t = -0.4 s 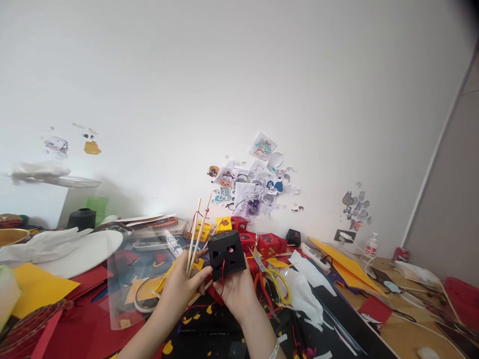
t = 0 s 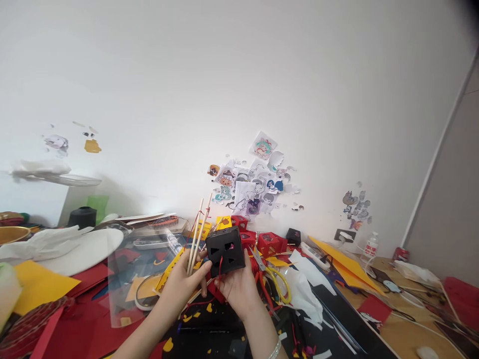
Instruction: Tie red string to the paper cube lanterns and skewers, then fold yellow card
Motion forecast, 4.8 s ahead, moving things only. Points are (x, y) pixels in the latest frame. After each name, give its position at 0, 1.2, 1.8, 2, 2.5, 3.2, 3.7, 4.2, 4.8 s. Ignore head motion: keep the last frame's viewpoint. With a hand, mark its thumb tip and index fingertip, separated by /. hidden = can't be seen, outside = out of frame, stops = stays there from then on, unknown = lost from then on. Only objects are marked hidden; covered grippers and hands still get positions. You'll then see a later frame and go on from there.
black paper cube lantern: (225, 251) (227, 247) (255, 236) (263, 233) (268, 238) (291, 239) (292, 240) (293, 244) (270, 244)
bunch of wooden skewers: (198, 237) (194, 234) (209, 249) (213, 255) (225, 257) (227, 266) (210, 248) (215, 249) (216, 246)
yellow paper lantern with heart cutouts: (171, 270) hidden (175, 271) (179, 272) (189, 273) (193, 264) (194, 286) (192, 289) (191, 294)
red paper lantern with black character: hidden (217, 284) (225, 275) (226, 275) (230, 277) (226, 284) (222, 289) (219, 290) (216, 293)
wooden skewer with red string: hidden (199, 294) (205, 303) (237, 310) (237, 298) (240, 309) hidden hidden hidden
left hand: (213, 262)/(205, 258) (204, 252)/(200, 259) (217, 275)/(206, 279) (219, 284)/(208, 286) (224, 275)/(224, 279) (211, 287)/(208, 291) (207, 262)/(185, 275) (209, 266)/(187, 278) (216, 266)/(201, 282)
right hand: (241, 248)/(221, 252) (251, 247)/(235, 243) (272, 245)/(258, 239) (277, 246)/(264, 239) (278, 248)/(268, 241) (294, 248)/(288, 239) (303, 254)/(291, 253) (305, 259)/(292, 257) (259, 245)/(252, 252)

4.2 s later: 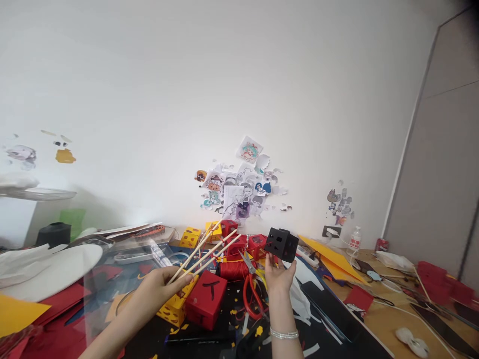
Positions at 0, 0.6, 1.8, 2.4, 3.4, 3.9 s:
black paper cube lantern: (281, 244) (257, 247) (263, 253) (263, 253) (246, 278) (235, 294)
bunch of wooden skewers: (202, 256) (203, 254) (214, 262) (211, 262) (195, 246) (202, 245)
yellow paper lantern with heart cutouts: (177, 300) (177, 306) (177, 279) (180, 276) (179, 294) (191, 289)
red paper lantern with black character: (207, 298) (203, 301) (205, 304) (205, 303) (215, 301) outside
wooden skewer with red string: hidden hidden (227, 263) (228, 261) (247, 245) (258, 240)
left hand: (195, 275)/(173, 289) (202, 274)/(187, 292) (209, 283)/(196, 304) (208, 281)/(193, 298) (196, 261)/(190, 280) (200, 262)/(191, 279)
right hand: (293, 258)/(281, 257) (247, 249)/(241, 256) (237, 252)/(235, 268) (239, 250)/(228, 253) (248, 227)/(246, 236) (262, 225)/(259, 229)

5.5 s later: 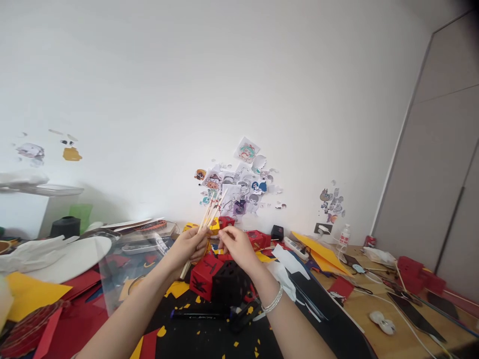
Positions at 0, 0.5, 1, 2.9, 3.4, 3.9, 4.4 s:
black paper cube lantern: (229, 284) (191, 288) (189, 221) (205, 238) (201, 237) (197, 240) (198, 244)
bunch of wooden skewers: (204, 225) (204, 201) (204, 179) (184, 203) (179, 208) (172, 211) (184, 210)
yellow paper lantern with heart cutouts: hidden (199, 243) (203, 203) (186, 232) (182, 232) stops
red paper lantern with black character: (207, 276) (214, 272) (204, 232) (213, 230) (210, 228) hidden hidden
yellow paper cube lantern: (191, 231) (191, 231) (191, 231) (191, 231) (191, 231) (217, 223) (225, 224)
left hand: (213, 227)/(208, 240) (202, 212)/(202, 223) (207, 184)/(205, 191) (184, 210)/(179, 222) (180, 212)/(174, 224) (178, 212)/(171, 224) (191, 212)/(187, 222)
right hand: (218, 231)/(216, 238) (241, 243)/(239, 253) (227, 261)/(226, 270) (220, 216)/(218, 216) (216, 207)/(218, 207) (250, 175)/(249, 173) (234, 201)/(231, 197)

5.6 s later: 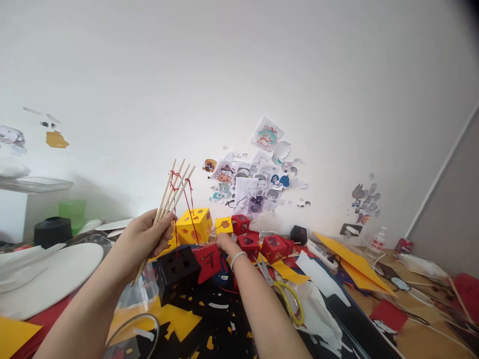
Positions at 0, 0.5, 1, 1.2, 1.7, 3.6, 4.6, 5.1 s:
black paper cube lantern: (177, 272) (177, 275) (184, 279) (192, 269) (198, 274) (192, 269) (191, 271) (186, 275)
bunch of wooden skewers: (168, 202) (173, 203) (194, 203) (201, 195) (193, 227) (172, 228) (182, 218) (164, 214)
yellow paper lantern with heart cutouts: (166, 242) (169, 247) (182, 248) hidden hidden (188, 241) (187, 243) (181, 240)
red paper lantern with black character: (210, 262) (209, 265) (216, 267) (221, 259) (217, 258) (216, 256) (216, 260) (210, 260)
yellow paper cube lantern: (194, 226) (199, 233) (213, 236) (218, 221) (221, 232) (209, 231) (207, 234) (198, 232)
yellow paper cube lantern: (224, 226) (224, 226) (226, 226) (227, 225) (232, 232) (224, 223) (219, 226) (214, 230)
wooden skewer with red string: hidden hidden hidden (246, 180) (240, 203) hidden hidden hidden
left hand: (178, 211)/(168, 234) (180, 213)/(172, 235) (205, 208)/(200, 216) (211, 202)/(205, 208) (207, 226)/(202, 235) (178, 222)/(176, 237) (194, 220)/(188, 230) (176, 215)/(171, 225)
right hand: (210, 234)/(212, 232) (226, 219)/(227, 219) unknown

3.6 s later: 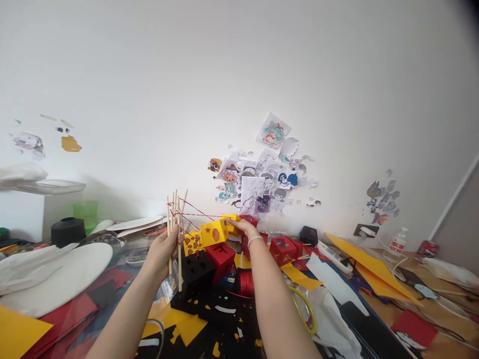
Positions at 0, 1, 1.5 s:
black paper cube lantern: (196, 272) (194, 275) (189, 279)
bunch of wooden skewers: (176, 229) (185, 220) (166, 215)
yellow paper cube lantern: (213, 233) (210, 236) (202, 234)
yellow paper cube lantern: (231, 223) (224, 228) (218, 232)
left hand: (182, 224)/(180, 239) (196, 222)/(191, 232) (178, 217)/(174, 227)

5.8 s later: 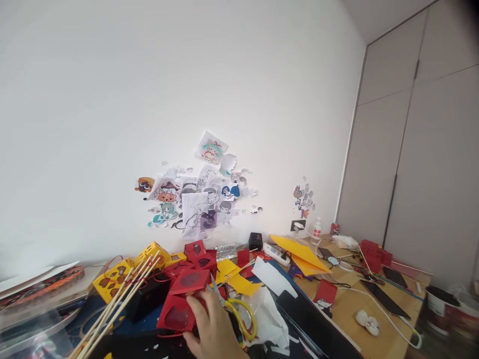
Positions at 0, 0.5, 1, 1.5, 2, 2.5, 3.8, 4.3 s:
large red paper lantern with windows: (183, 299) (181, 301) (162, 331) (147, 357) outside outside outside outside
right hand: (186, 332)/(186, 297) (184, 334)/(185, 300) outside/(154, 345) outside (182, 355)/(177, 341) (180, 338)/(191, 350) (175, 350)/outside outside

